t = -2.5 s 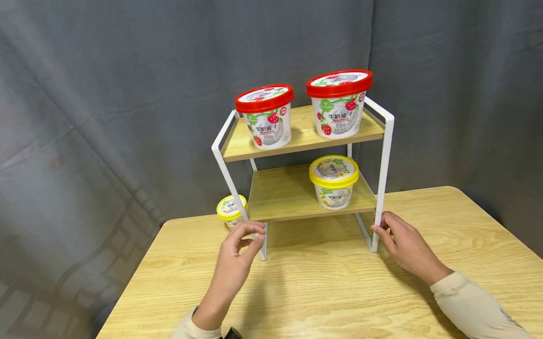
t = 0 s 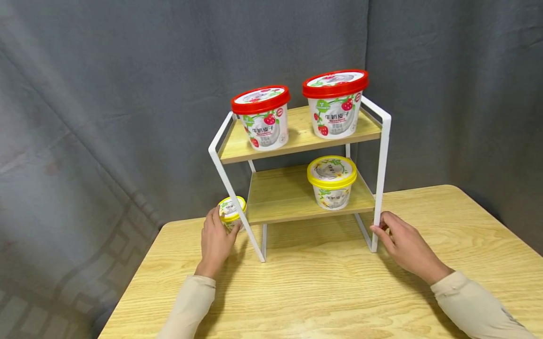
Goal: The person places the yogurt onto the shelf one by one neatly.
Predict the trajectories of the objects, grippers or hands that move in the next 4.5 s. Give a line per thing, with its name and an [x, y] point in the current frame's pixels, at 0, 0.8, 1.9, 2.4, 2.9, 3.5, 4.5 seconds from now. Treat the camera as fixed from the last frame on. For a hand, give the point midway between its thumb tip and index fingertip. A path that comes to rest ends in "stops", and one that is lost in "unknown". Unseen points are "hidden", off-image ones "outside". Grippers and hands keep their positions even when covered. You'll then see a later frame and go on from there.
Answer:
yogurt cup with yellow lid: [233, 213] [233, 214] [235, 212] [235, 217] [235, 226] [234, 234] [238, 252]
left hand: [230, 216] [228, 208] [230, 207] [231, 212] [232, 220] [233, 229] [236, 248]

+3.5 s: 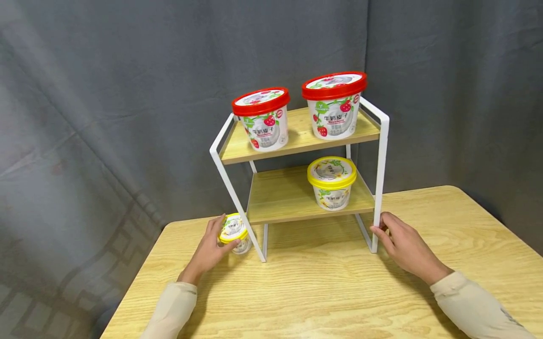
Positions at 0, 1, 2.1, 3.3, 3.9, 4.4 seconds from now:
yogurt cup with yellow lid: [235, 234] [239, 251] [237, 259] [250, 270] [269, 272] [283, 272]
left hand: [234, 229] [237, 247] [233, 257] [248, 271] [266, 272] [281, 272]

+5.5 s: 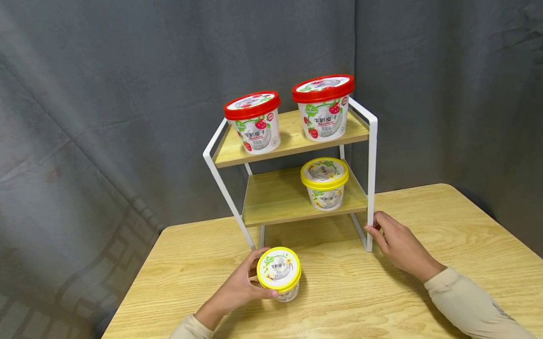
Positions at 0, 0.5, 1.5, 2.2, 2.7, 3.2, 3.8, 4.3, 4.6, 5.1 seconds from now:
yogurt cup with yellow lid: [280, 274] [274, 265] [270, 244] [269, 229] [268, 219] [270, 210] [272, 204] [273, 198] [274, 196] [275, 193]
left hand: [277, 273] [270, 262] [263, 240] [262, 225] [260, 214] [262, 205] [265, 201] [265, 196] [266, 193] [265, 188]

